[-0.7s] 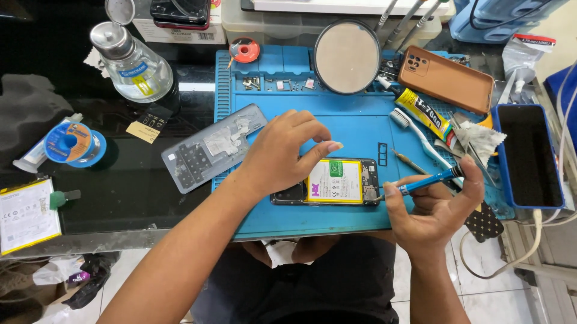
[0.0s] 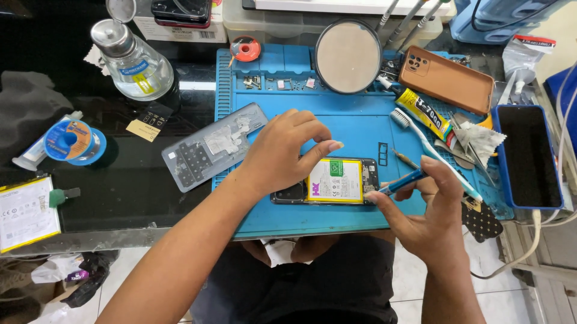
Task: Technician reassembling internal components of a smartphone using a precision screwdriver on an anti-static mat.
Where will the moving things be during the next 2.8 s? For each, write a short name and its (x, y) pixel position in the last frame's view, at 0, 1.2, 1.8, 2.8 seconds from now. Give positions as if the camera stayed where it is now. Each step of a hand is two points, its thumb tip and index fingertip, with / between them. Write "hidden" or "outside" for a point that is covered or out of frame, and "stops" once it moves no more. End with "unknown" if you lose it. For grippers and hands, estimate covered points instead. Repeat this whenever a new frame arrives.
right hand: (373, 203)/(424, 167) (381, 202)/(420, 166) (372, 204)/(420, 178) (373, 203)/(426, 170)

